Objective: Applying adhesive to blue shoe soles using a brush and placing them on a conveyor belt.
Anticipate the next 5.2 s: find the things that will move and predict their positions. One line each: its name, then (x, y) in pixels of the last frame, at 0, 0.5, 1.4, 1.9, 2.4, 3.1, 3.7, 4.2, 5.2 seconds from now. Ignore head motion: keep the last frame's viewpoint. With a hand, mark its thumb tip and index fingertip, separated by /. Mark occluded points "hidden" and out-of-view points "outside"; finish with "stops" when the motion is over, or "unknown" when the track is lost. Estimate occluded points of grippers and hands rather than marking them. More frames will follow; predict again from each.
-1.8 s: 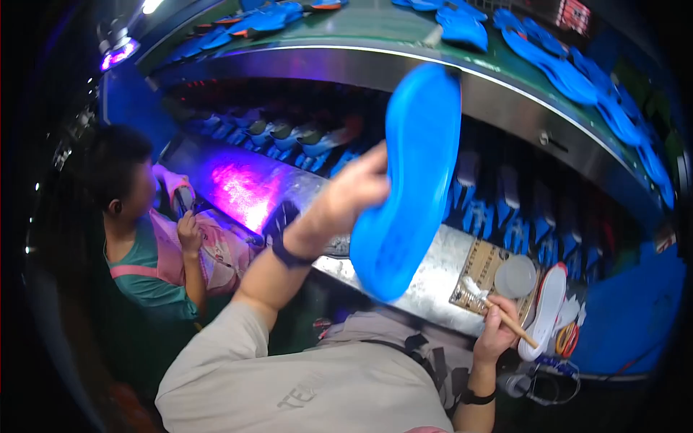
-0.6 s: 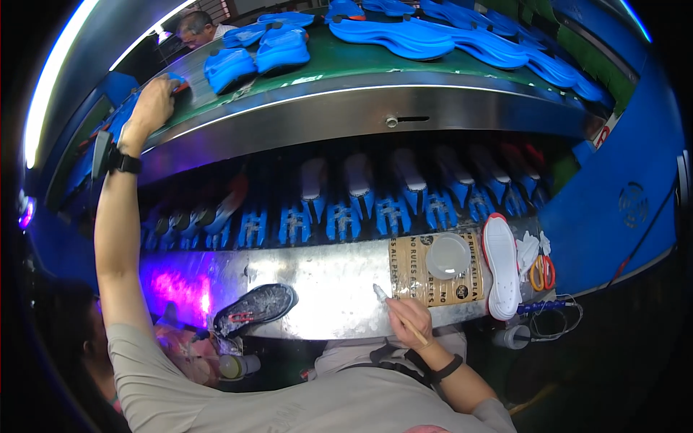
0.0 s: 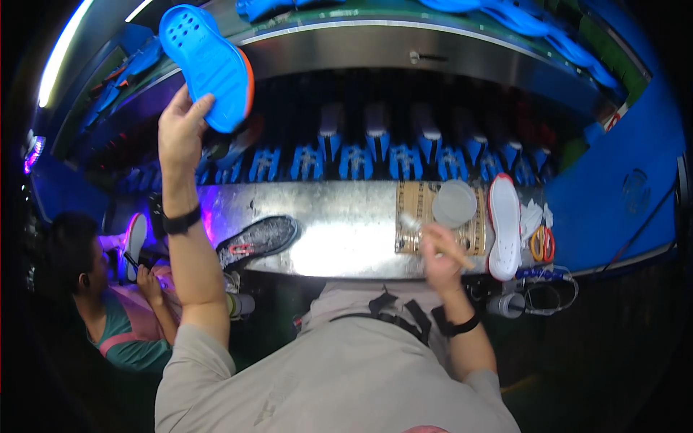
wooden-handled glue brush: (439, 242) (489, 204) (416, 241) (409, 265) (408, 265) (406, 284) (431, 255) (413, 251) (460, 227)
blue shoe sole: (209, 67) (324, 250) (334, 239) (328, 238) (320, 230) (311, 221) (293, 227) (156, 10) hidden
left hand: (211, 97)/(211, 80) (297, 256)/(338, 249) (338, 297)/(338, 230) (330, 293)/(336, 229) (320, 292)/(327, 223) (317, 296)/(321, 218) (273, 259)/(322, 231) (155, 33)/(203, 12) (105, 118)/(99, 121)
right hand: (427, 237)/(428, 228) (473, 204)/(473, 205) (398, 237)/(396, 229) (388, 263)/(385, 260) (386, 261)/(383, 258) (386, 282)/(381, 278) (409, 249)/(409, 241) (401, 250)/(399, 242) (440, 222)/(439, 219)

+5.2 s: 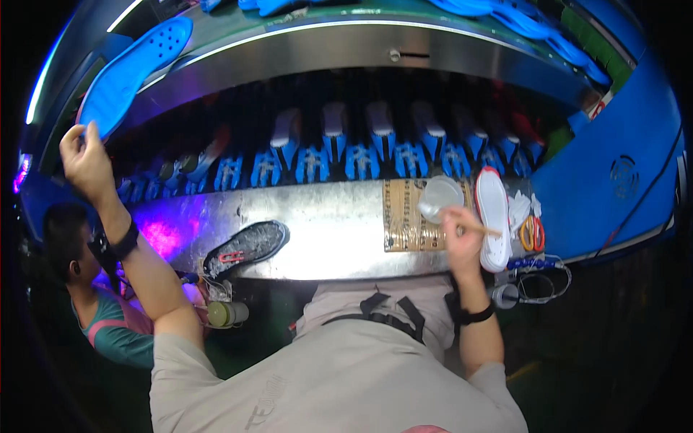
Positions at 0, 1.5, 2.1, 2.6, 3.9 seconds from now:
wooden-handled glue brush: (463, 222) (407, 250) (405, 247) (401, 252) (412, 236)
blue shoe sole: (130, 76) (337, 269) (335, 266) (330, 258) (288, 208)
left hand: (92, 120)/(85, 123) (326, 284)/(342, 249) (325, 287)/(339, 248) (321, 280)/(333, 238) (235, 220)/(288, 219)
right hand: (446, 217)/(444, 215) (389, 249)/(385, 245) (386, 247)/(384, 244) (383, 251)/(379, 247) (397, 233)/(394, 224)

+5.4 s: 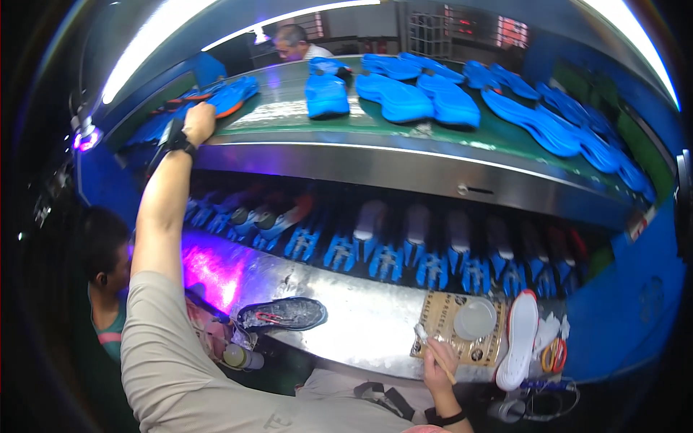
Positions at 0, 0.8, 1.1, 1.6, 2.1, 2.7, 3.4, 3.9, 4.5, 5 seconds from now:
wooden-handled glue brush: (436, 354) (463, 346) (510, 321) (509, 322) (428, 352) (413, 364) (409, 371) (403, 384) (433, 381) (419, 351)
blue shoe sole: (230, 97) (252, 158) (345, 309) (355, 341) (354, 342) (353, 342) (346, 328) (340, 322) (334, 320) (324, 316)
left hand: (209, 117)/(209, 116) (250, 196)/(258, 185) (319, 316)/(332, 310) (332, 341)/(369, 346) (340, 374)/(357, 334) (335, 372)/(354, 334) (326, 367)/(347, 324) (320, 366)/(344, 320) (302, 352)/(343, 318) (287, 319)/(333, 331)
right hand: (431, 350)/(432, 341) (454, 340)/(455, 335) (500, 318)/(499, 318) (496, 318)/(496, 318) (414, 349)/(412, 342) (396, 360)/(394, 357) (391, 369)/(389, 366) (384, 381)/(381, 377) (415, 374)/(414, 366) (411, 348)/(412, 339)

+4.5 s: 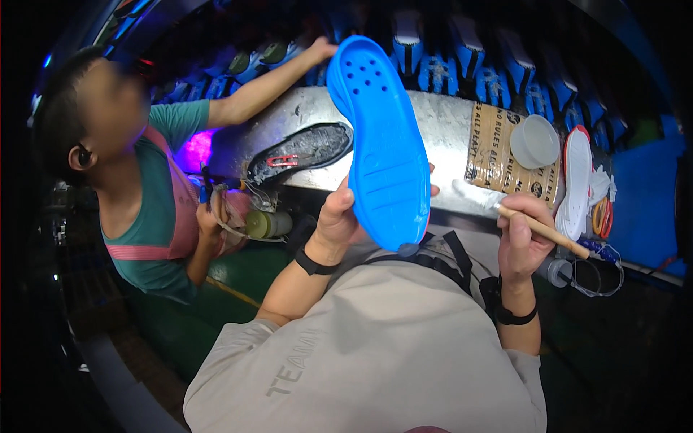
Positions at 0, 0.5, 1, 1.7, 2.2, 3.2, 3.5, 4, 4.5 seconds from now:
wooden-handled glue brush: (536, 226) (492, 184) (487, 183) (485, 189) (479, 183) (567, 155) (505, 169) (480, 179) (475, 190)
blue shoe sole: (382, 144) (366, 144) outside outside outside hidden hidden hidden hidden
blue shoe sole: hidden hidden hidden outside outside (389, 205) (392, 190) (389, 185) (388, 176)
left hand: (356, 197)/(400, 137) (319, 154)/(390, 157) outside (156, 8)/(148, 16) (147, 14)/(147, 21) (368, 218)/(405, 193) (376, 208)/(401, 178) (373, 205)/(401, 175) (376, 204)/(394, 161)
right hand: (513, 215)/(508, 203) (482, 179)/(481, 166) (477, 178)/(476, 167) (473, 180)/(472, 167) (469, 176)/(469, 164) (550, 145)/(547, 143) (488, 164)/(484, 155) (458, 171)/(454, 166) (449, 186)/(446, 182)

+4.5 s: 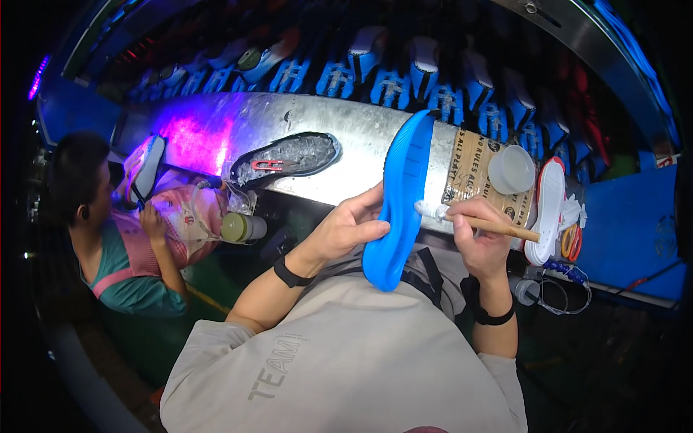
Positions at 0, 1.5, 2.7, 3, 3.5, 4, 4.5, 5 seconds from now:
wooden-handled glue brush: (479, 222) (491, 210) (462, 198) (466, 209) (466, 208) (467, 196) (531, 212) (554, 184)
blue shoe sole: (398, 200) (345, 169) outside outside hidden hidden hidden hidden
left hand: (388, 228)/(401, 185) (314, 172)/(368, 168) outside outside unknown
right hand: (456, 216)/(454, 213) (482, 204)/(479, 191) (455, 193)/(454, 181) (454, 195)/(452, 184) (458, 201)/(463, 187) (461, 196)/(464, 186) (521, 199)/(523, 191) (543, 178)/(540, 179)

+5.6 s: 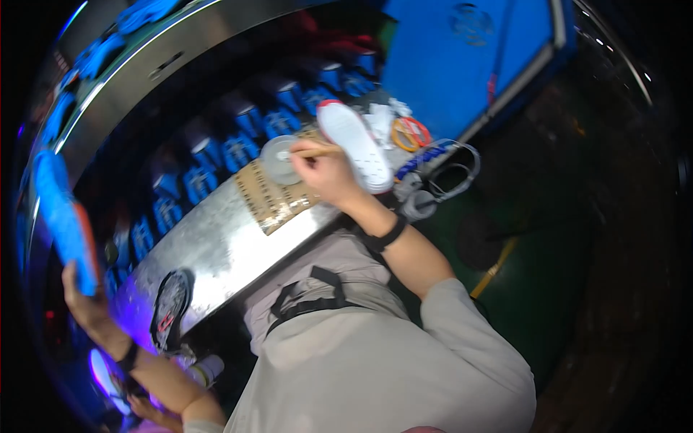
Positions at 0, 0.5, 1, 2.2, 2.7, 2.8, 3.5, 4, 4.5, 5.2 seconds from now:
wooden-handled glue brush: (309, 153) (293, 201) (283, 207) (278, 239) (276, 243) (280, 246) (296, 214) (301, 212) (295, 209) (289, 206)
blue shoe sole: (67, 220) (219, 268) (223, 251) (196, 250) (191, 246) (190, 246) (188, 261) hidden hidden hidden
left hand: (70, 264)/(79, 255) (211, 295)/(241, 268) (249, 287)/(232, 249) (225, 292)/(210, 247) (235, 295)/(196, 247) (234, 295)/(197, 247) (178, 310)/(210, 261) unknown
right hand: (296, 159)/(296, 156) (282, 209)/(275, 205) (269, 216)/(264, 210) (262, 249)/(261, 250) (259, 252)/(256, 253) (263, 258)/(259, 259) (280, 216)/(275, 211) (285, 217)/(277, 212) (279, 213)/(276, 208) (271, 210)/(267, 205)

